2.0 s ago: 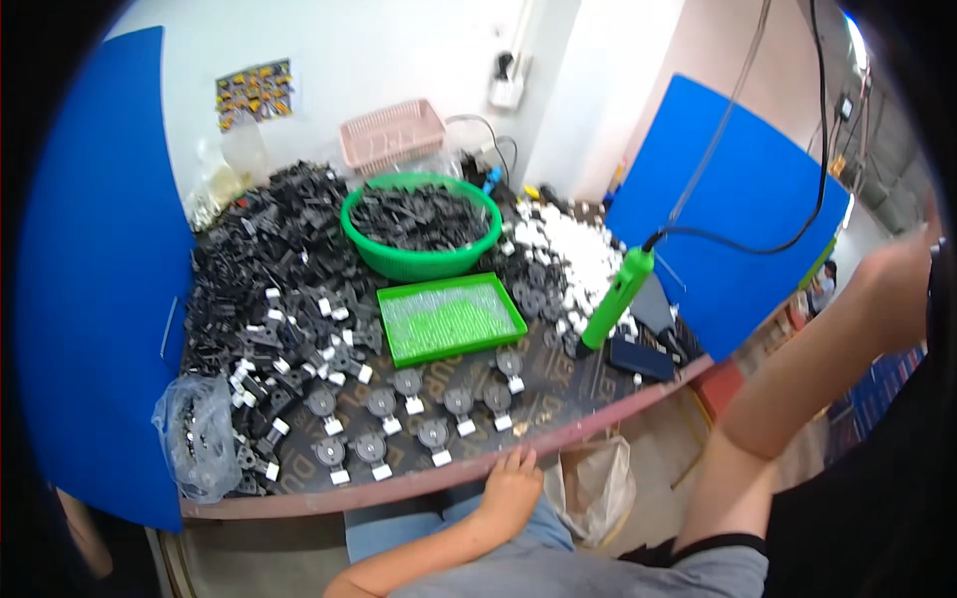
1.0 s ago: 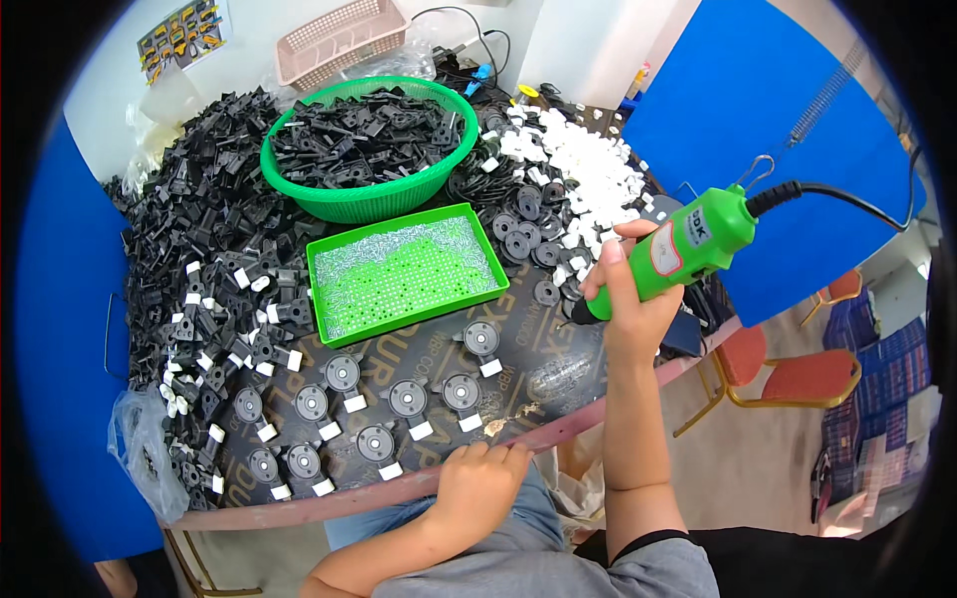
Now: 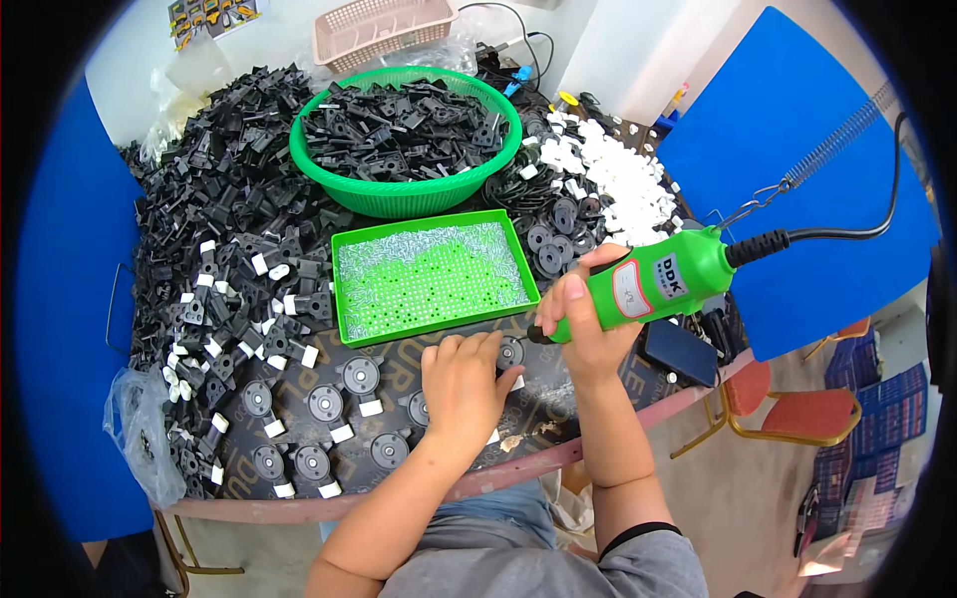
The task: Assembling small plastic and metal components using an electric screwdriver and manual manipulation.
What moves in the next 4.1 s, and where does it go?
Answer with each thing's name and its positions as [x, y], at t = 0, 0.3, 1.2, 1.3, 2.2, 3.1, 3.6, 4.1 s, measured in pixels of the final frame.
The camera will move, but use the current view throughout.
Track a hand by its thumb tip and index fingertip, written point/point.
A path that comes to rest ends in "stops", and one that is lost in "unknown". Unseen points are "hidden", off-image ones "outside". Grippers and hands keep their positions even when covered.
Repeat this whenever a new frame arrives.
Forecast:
green electric screwdriver: [646, 284] [637, 289] [623, 289] [701, 295] [608, 251] [662, 347] [644, 340] [623, 248]
right hand: [566, 277]/[588, 255] [553, 280]/[576, 260] [528, 286]/[551, 257] [581, 290]/[608, 247] [512, 237]/[532, 213] [546, 320]/[575, 291] [518, 322]/[548, 293] [531, 235]/[549, 211]

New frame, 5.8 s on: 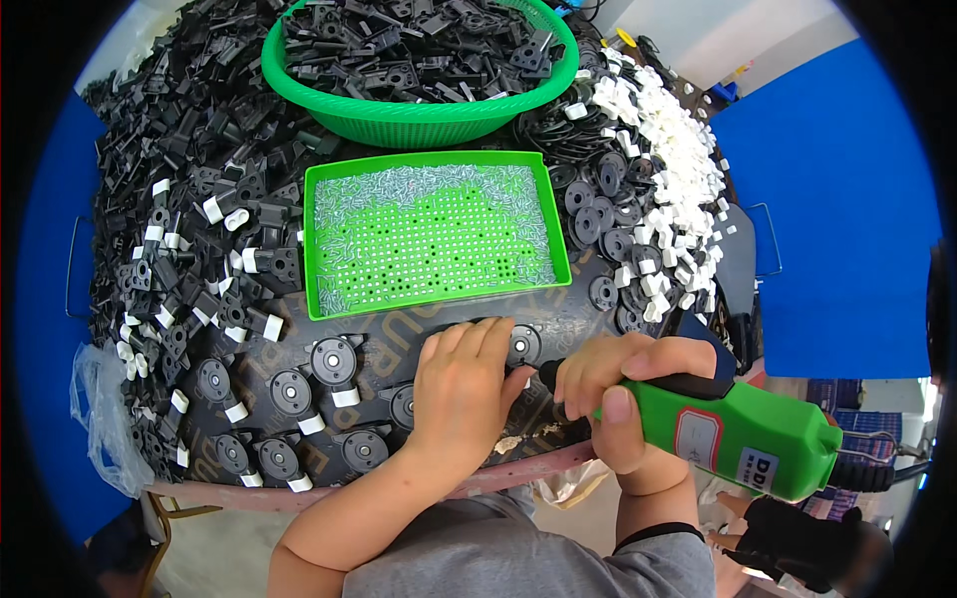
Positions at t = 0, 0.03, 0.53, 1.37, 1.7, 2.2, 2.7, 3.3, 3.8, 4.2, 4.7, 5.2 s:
green electric screwdriver: [710, 428] [710, 429] [756, 416] [769, 449] [762, 457] [766, 458] [716, 420] [771, 397] [663, 254] [664, 257] [766, 357] [676, 509]
left hand: [521, 373]/[508, 322] [521, 374]/[509, 322] [529, 377]/[527, 357] [536, 378]/[544, 365] [534, 378]/[542, 365] [526, 375]/[517, 330] [515, 374]/[515, 320] [515, 375]/[499, 321] [488, 439]/[476, 396] [489, 433]/[478, 389] [492, 430]/[483, 385] [487, 432]/[485, 383]
right hand: [593, 398]/[641, 359] [591, 400]/[641, 361] [703, 403]/[732, 352] [745, 471]/[786, 416] [725, 479]/[772, 421] [706, 472]/[751, 415] [592, 388]/[641, 348] [660, 362]/[697, 305] [558, 224]/[584, 199] [561, 226]/[591, 200] [688, 309]/[718, 263] [561, 483]/[613, 432]

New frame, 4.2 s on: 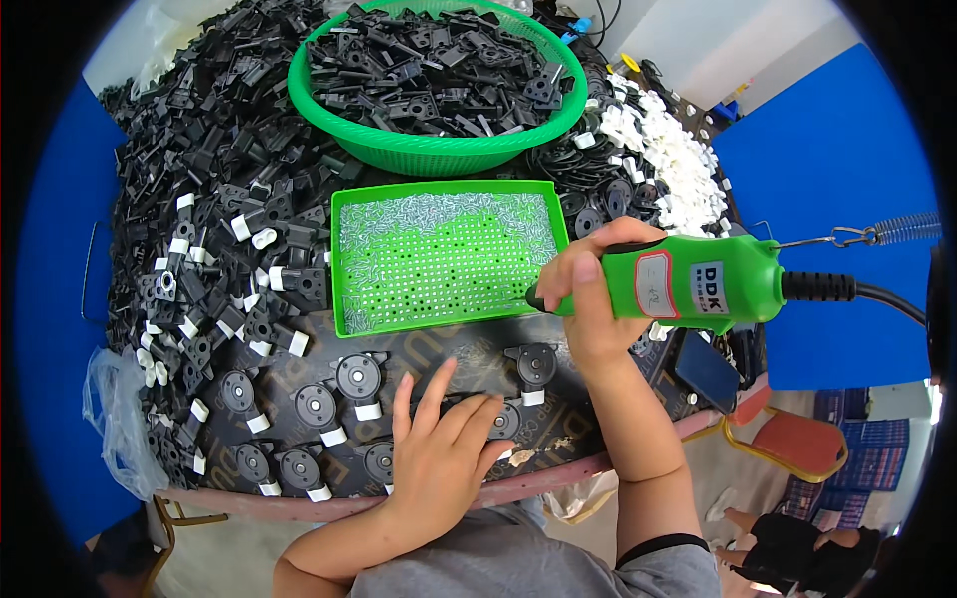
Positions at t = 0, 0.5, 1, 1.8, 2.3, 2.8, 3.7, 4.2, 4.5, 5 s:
green electric screwdriver: [665, 280] [755, 364] [679, 502] [668, 466] [678, 285] [664, 285] [652, 498] [721, 408] [646, 266] [664, 286]
right hand: [573, 253]/[600, 229] [684, 325]/[711, 284] [576, 482]/[621, 436] [545, 437]/[590, 411] [583, 258]/[615, 221] [567, 258]/[595, 226] [523, 470]/[562, 439] [609, 357]/[655, 319] [555, 245]/[582, 211] [572, 256]/[601, 223]

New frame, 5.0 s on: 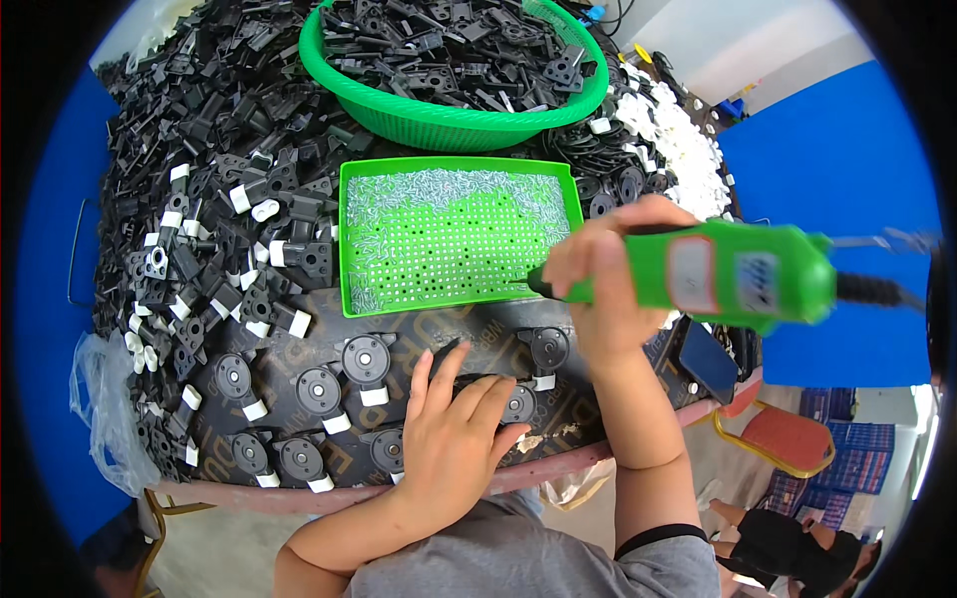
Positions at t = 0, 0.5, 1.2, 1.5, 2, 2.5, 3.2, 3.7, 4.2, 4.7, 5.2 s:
green electric screwdriver: [691, 272] [696, 501] [680, 489] [738, 342] [671, 252] [743, 397] [647, 490] [697, 270] [670, 263] [675, 502] [647, 499]
black disc assembly with white tab: hidden hidden hidden [442, 392] [446, 406] [461, 404] [465, 402] stops
left hand: [517, 427]/[504, 382] [512, 426]/[503, 381] [510, 424]/[503, 379] [511, 434]/[490, 382] [449, 444]/[426, 391] [462, 434]/[447, 383] [463, 426]/[456, 380] [474, 432]/[458, 382] [475, 433]/[455, 383] [469, 425]/[454, 378] [465, 424]/[456, 377]
right hand: [600, 237]/[630, 206] [590, 490]/[639, 444] [564, 474]/[607, 445] [659, 300]/[697, 268] [578, 222]/[604, 192] [669, 364]/[701, 306] [492, 439]/[528, 410] [605, 239]/[640, 208] [568, 234]/[598, 201] [553, 484]/[615, 420] [494, 464]/[536, 431]

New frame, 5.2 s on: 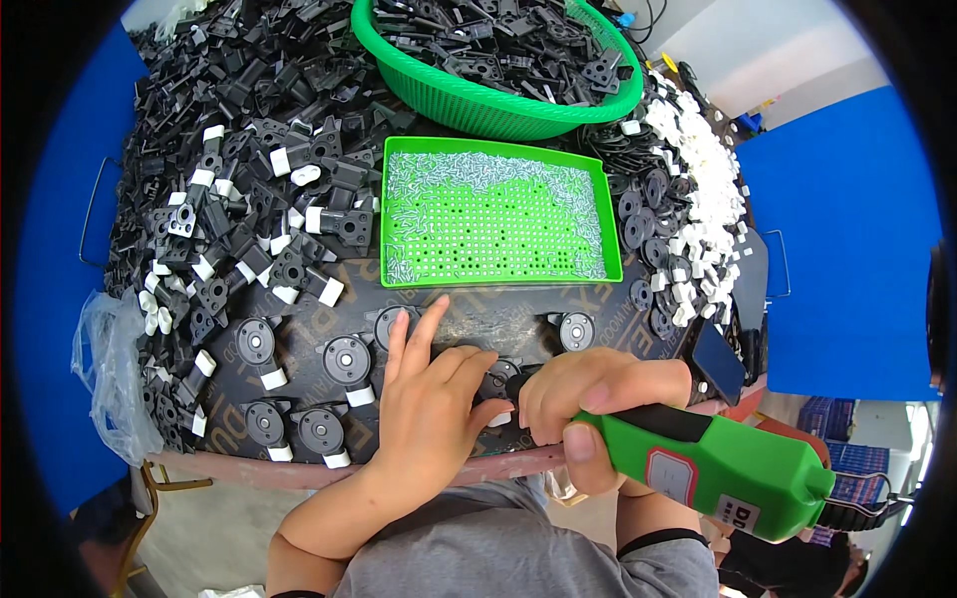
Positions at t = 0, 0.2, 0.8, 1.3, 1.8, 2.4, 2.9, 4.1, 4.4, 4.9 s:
green electric screwdriver: [691, 462] [684, 457] [675, 437] [706, 253] [695, 249] [711, 483] [678, 499] [741, 284] [721, 499] [666, 498]
black disc assembly with white tab: [499, 381] [498, 381] [492, 380] [503, 384] [501, 384] [508, 381] [505, 380] [519, 376] stops
black disc assembly with white tab: hidden hidden hidden hidden hidden hidden hidden [429, 421] [468, 402] [471, 403]
left hand: [491, 405]/[487, 356] [489, 404]/[486, 356] [491, 401]/[486, 355] [506, 411]/[491, 362] [504, 413]/[489, 361] [501, 410]/[502, 355] [496, 404]/[497, 354] [431, 452]/[421, 404] [471, 431]/[470, 383] [474, 429]/[474, 379]
right hand: [544, 431]/[593, 394] [534, 427]/[581, 390] [517, 399]/[533, 373] [618, 218]/[648, 191] [604, 215]/[633, 188] [579, 469]/[635, 418] [536, 466]/[571, 433] [660, 237]/[689, 209] [638, 481]/[682, 424] [520, 464]/[563, 432]

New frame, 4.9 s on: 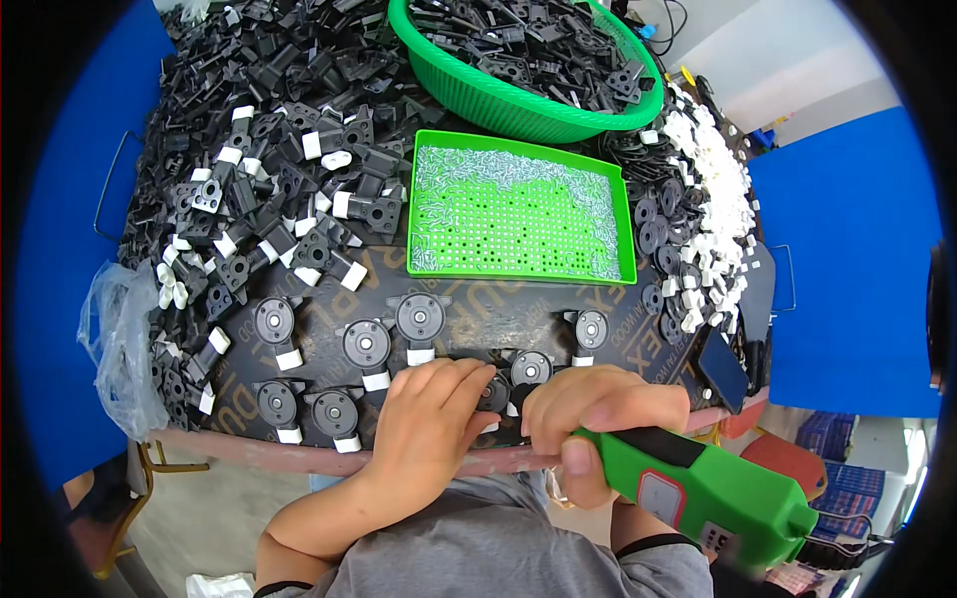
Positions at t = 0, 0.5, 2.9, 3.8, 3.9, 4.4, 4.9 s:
green electric screwdriver: [680, 481] [687, 463] [673, 482] [711, 245] [709, 244] [711, 259] [695, 456]
left hand: [486, 420]/[491, 370] [488, 421]/[492, 370] [496, 417]/[480, 367] [514, 422]/[492, 364] [510, 419]/[488, 365] stops
right hand: [540, 447]/[586, 413] [544, 436]/[591, 396] [528, 444]/[574, 410] [627, 211]/[654, 184] [622, 211]/[650, 183] [636, 222]/[666, 199] [561, 443]/[615, 394]

